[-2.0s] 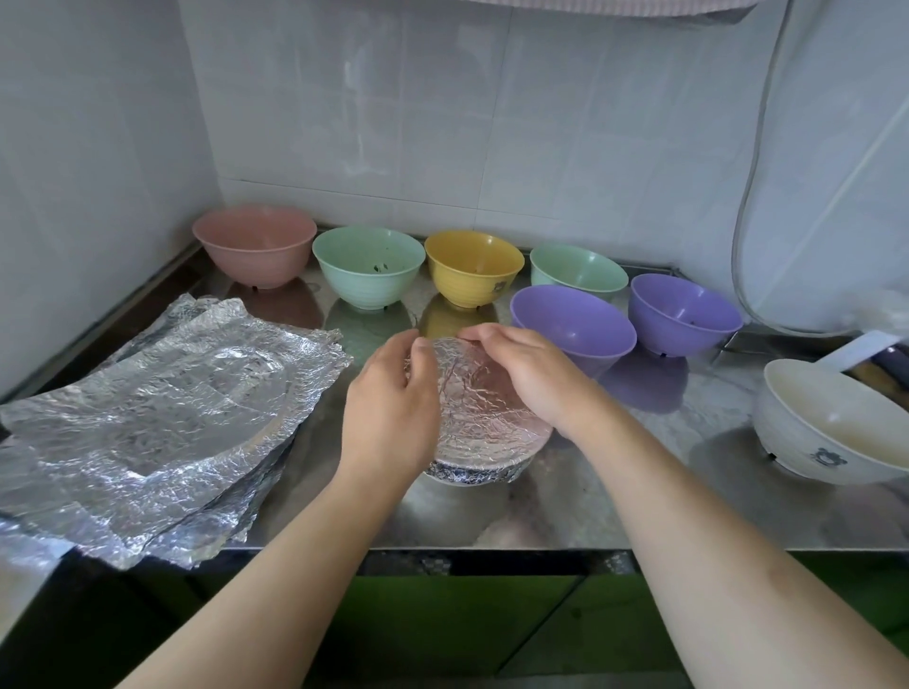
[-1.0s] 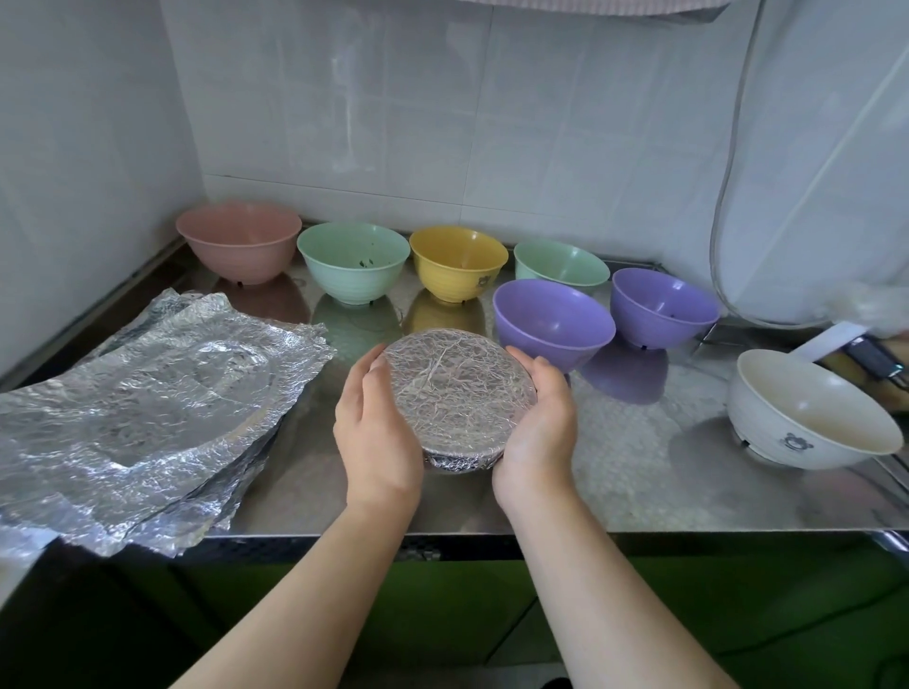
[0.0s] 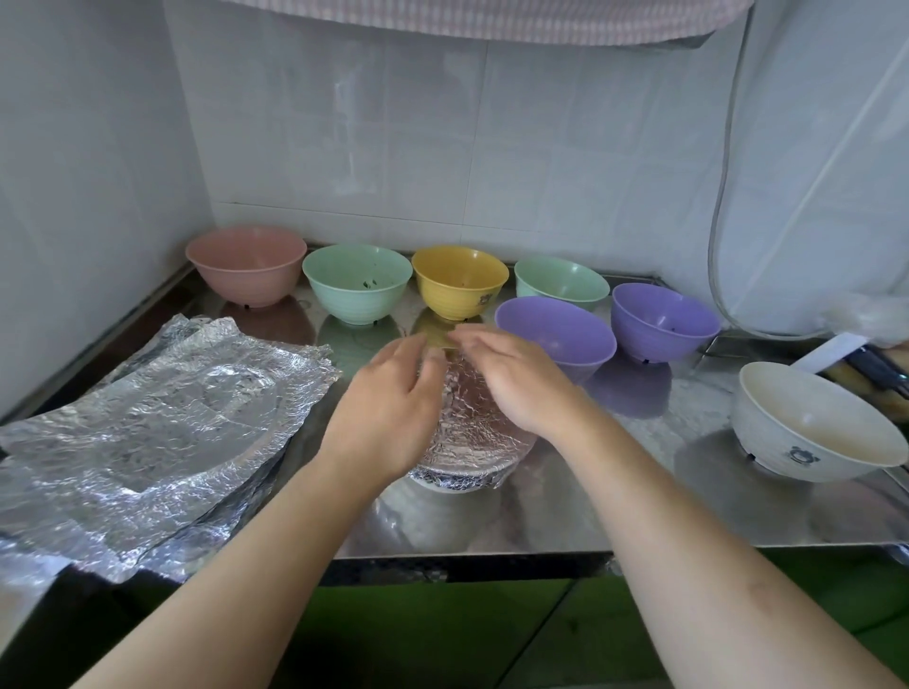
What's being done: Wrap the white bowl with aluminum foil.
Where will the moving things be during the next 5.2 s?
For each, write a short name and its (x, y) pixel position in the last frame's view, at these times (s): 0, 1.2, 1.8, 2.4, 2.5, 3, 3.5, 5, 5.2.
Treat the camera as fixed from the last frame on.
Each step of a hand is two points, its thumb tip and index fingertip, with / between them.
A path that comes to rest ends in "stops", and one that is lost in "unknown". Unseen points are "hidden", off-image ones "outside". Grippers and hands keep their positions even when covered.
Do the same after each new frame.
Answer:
left hand: (427, 351)/(437, 366) (492, 502)/(403, 336) (509, 476)/(409, 325) (520, 480)/(396, 351) (515, 479)/(393, 354) (512, 494)/(392, 336) (515, 481)/(400, 352) (407, 366)/(383, 350) (389, 366)/(403, 350)
right hand: (465, 339)/(441, 338) (456, 318)/(449, 342) (432, 319)/(425, 341) (494, 330)/(466, 363) (498, 330)/(467, 363) (474, 313)/(462, 339) (449, 314)/(435, 359) (545, 364)/(500, 369) (535, 379)/(501, 372)

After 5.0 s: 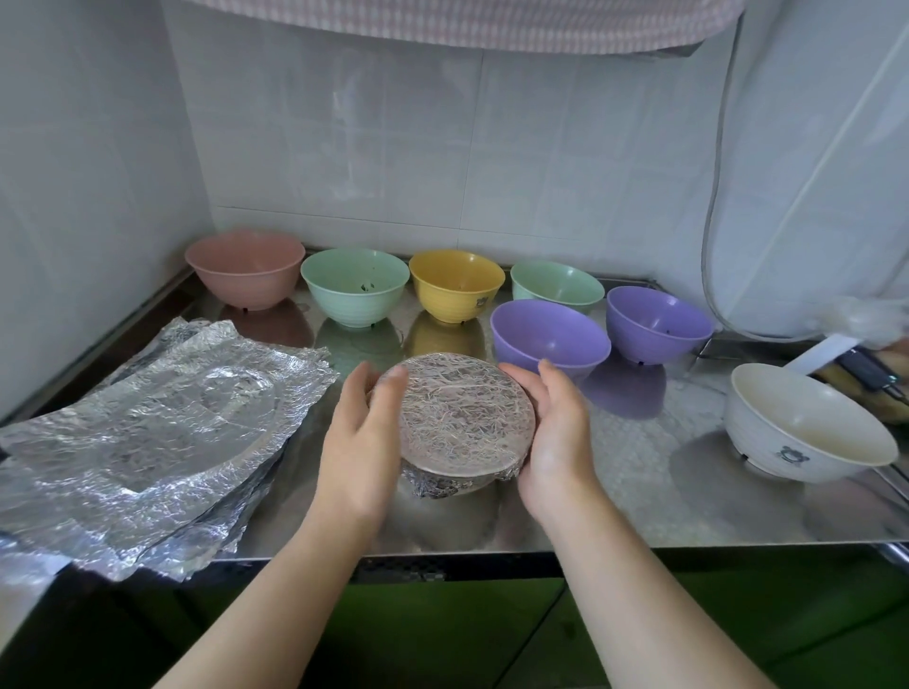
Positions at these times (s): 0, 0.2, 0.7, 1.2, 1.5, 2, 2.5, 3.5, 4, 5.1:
left hand: (403, 367)/(380, 352) (385, 368)/(399, 352) (364, 383)/(368, 364) (443, 409)/(362, 374) (396, 389)/(368, 362) (366, 391)/(379, 368) (378, 380)/(379, 360) (380, 390)/(362, 362) (369, 403)/(388, 368) (381, 399)/(392, 366)
right hand: (540, 366)/(496, 370) (530, 380)/(496, 373) (527, 386)/(506, 382) (528, 397)/(492, 388) (489, 330)/(458, 336) (490, 337)/(450, 369) (510, 372)/(477, 383) (529, 351)/(508, 368) (518, 362)/(486, 365) (533, 371)/(502, 373)

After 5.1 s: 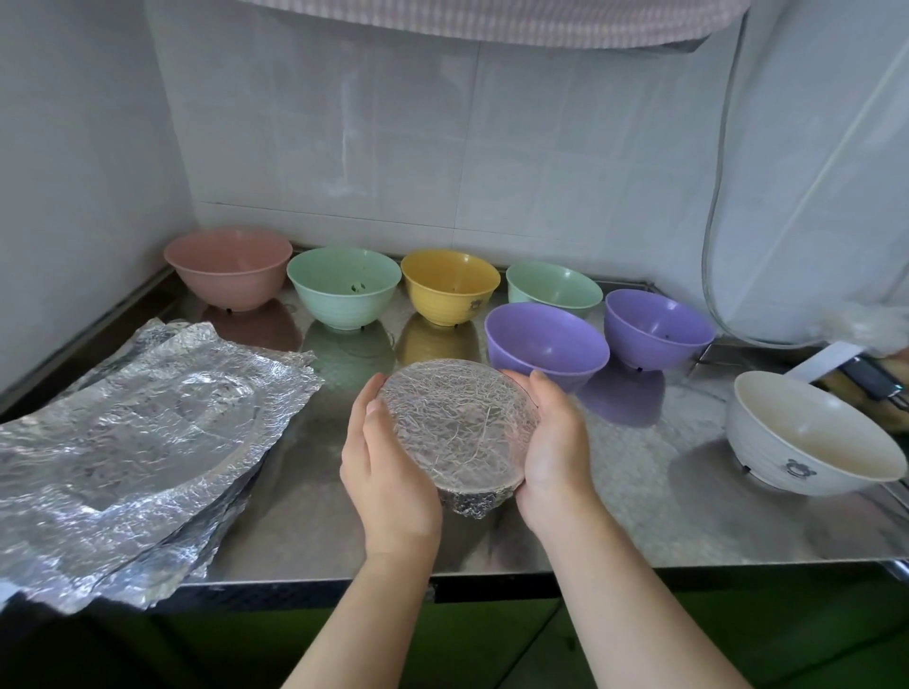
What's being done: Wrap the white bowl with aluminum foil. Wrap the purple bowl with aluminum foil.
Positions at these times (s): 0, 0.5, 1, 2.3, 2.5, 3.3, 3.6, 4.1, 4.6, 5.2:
foil-covered white bowl: (459, 435) (458, 434) (459, 441) (699, 462) (708, 447) (757, 409) (742, 421) stops
white bowl with carrot pieces: (812, 433) (812, 433) (812, 433) (812, 433) (817, 436) (905, 351) (829, 336) (493, 477) (459, 453) (453, 466)
aluminum foil sheet: (142, 446) (142, 446) (142, 446) (142, 446) (142, 446) (142, 446) (142, 446) (142, 446) (142, 446) (151, 654)
left hand: (366, 410)/(379, 373) (360, 414)/(372, 381) (377, 428)/(394, 431) (641, 437)/(639, 452) (654, 429)/(658, 442) (716, 408)/(724, 426) (646, 402)/(660, 418) (405, 426)/(436, 425) (380, 421)/(409, 418) (350, 405)/(381, 405)
right hand: (528, 379)/(496, 380) (532, 377)/(509, 380) (535, 445)/(505, 451) (843, 468)/(825, 487) (832, 452)/(792, 470) outside/(866, 402) (839, 389)/(794, 395) (536, 492)/(512, 509) (486, 516)/(495, 556) (299, 639)/(345, 582)

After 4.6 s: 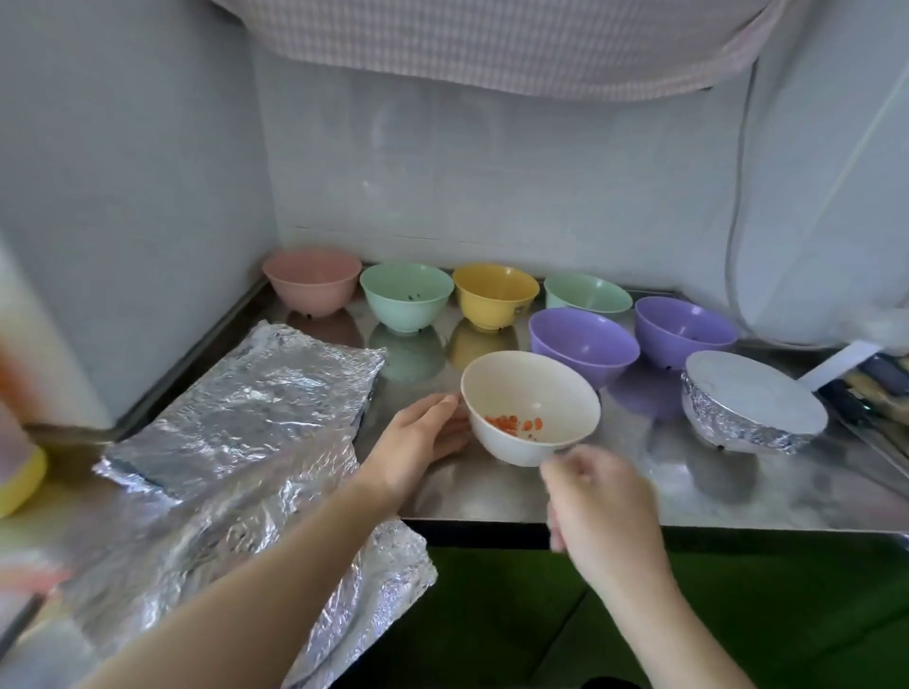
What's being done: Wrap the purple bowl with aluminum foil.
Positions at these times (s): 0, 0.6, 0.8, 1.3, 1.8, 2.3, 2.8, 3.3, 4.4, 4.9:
aluminum foil sheet: (263, 568) (274, 577) (281, 574) (400, 502) (490, 455) (534, 376) (535, 392) (538, 392) (522, 438) (509, 449)
left hand: (452, 399)/(473, 398) (429, 385)/(451, 387) (428, 366)/(442, 361) (384, 376)/(371, 333) (428, 389)/(403, 422) (453, 346)/(417, 377) (450, 366)/(430, 399) (489, 348)/(476, 321) (522, 404)/(489, 359) (481, 413)/(479, 404)
right hand: (544, 464)/(551, 496) (398, 559)/(425, 525) (418, 520)/(440, 482) (510, 446)/(512, 443) (595, 388)/(593, 394) (605, 366)/(598, 390) (608, 391)/(619, 417) (609, 392)/(607, 411) (522, 394)/(525, 362) (513, 387)/(505, 366)

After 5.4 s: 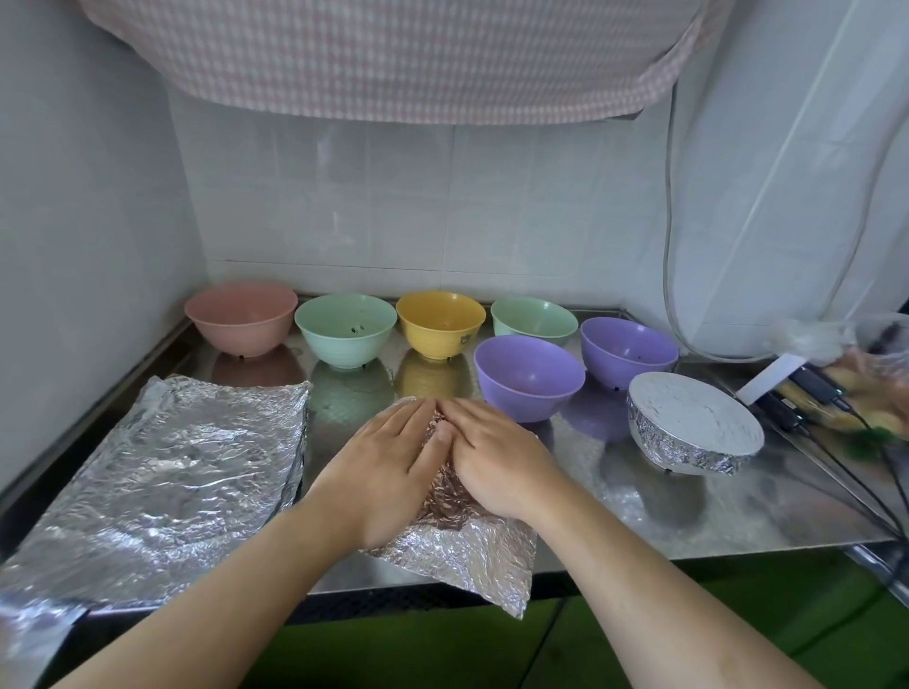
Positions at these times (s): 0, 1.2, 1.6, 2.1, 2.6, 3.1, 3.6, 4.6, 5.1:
aluminum foil sheet: (446, 501) (445, 517) (447, 494) (447, 498) (431, 516) (434, 506) (418, 492) (422, 495) (434, 507)
right hand: (449, 424)/(436, 412) (464, 460)/(462, 427) (456, 430)/(478, 403) (452, 447)/(473, 396) (459, 442)/(468, 410) (448, 437)/(467, 394) (438, 449)/(468, 406) (440, 437)/(455, 411) (432, 423)/(441, 445)

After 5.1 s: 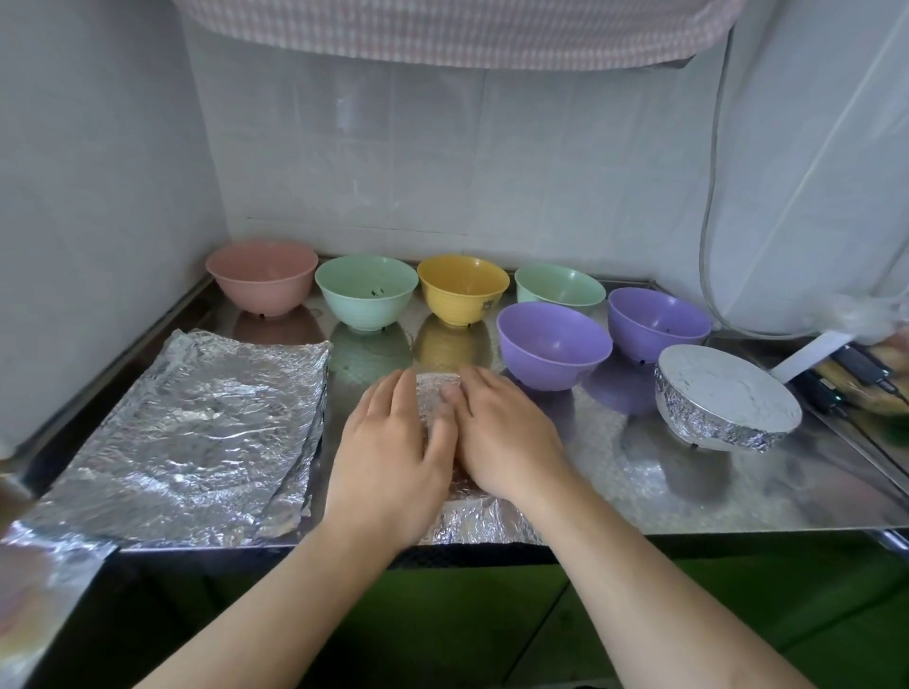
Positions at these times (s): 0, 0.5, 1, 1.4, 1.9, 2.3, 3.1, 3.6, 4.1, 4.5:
aluminum foil sheet: (454, 469) (449, 444) (446, 441) (449, 443) (454, 441) (456, 443) (448, 444) (453, 441) (458, 443) (459, 451)
left hand: (437, 399)/(411, 371) (467, 419)/(406, 370) (458, 425)/(396, 375) (453, 406)/(408, 374) (429, 396)/(399, 370) (433, 404)/(395, 385) (475, 439)/(386, 367) (489, 506)/(384, 368) (487, 522)/(386, 365) (456, 373)/(438, 367)
right hand: (455, 385)/(462, 409) (475, 411)/(491, 378) (478, 430)/(505, 384) (471, 404)/(492, 363) (485, 405)/(489, 393) (487, 411)/(503, 387) (484, 410)/(511, 370) (466, 470)/(518, 376) (465, 495)/(528, 377) (465, 372)/(453, 355)

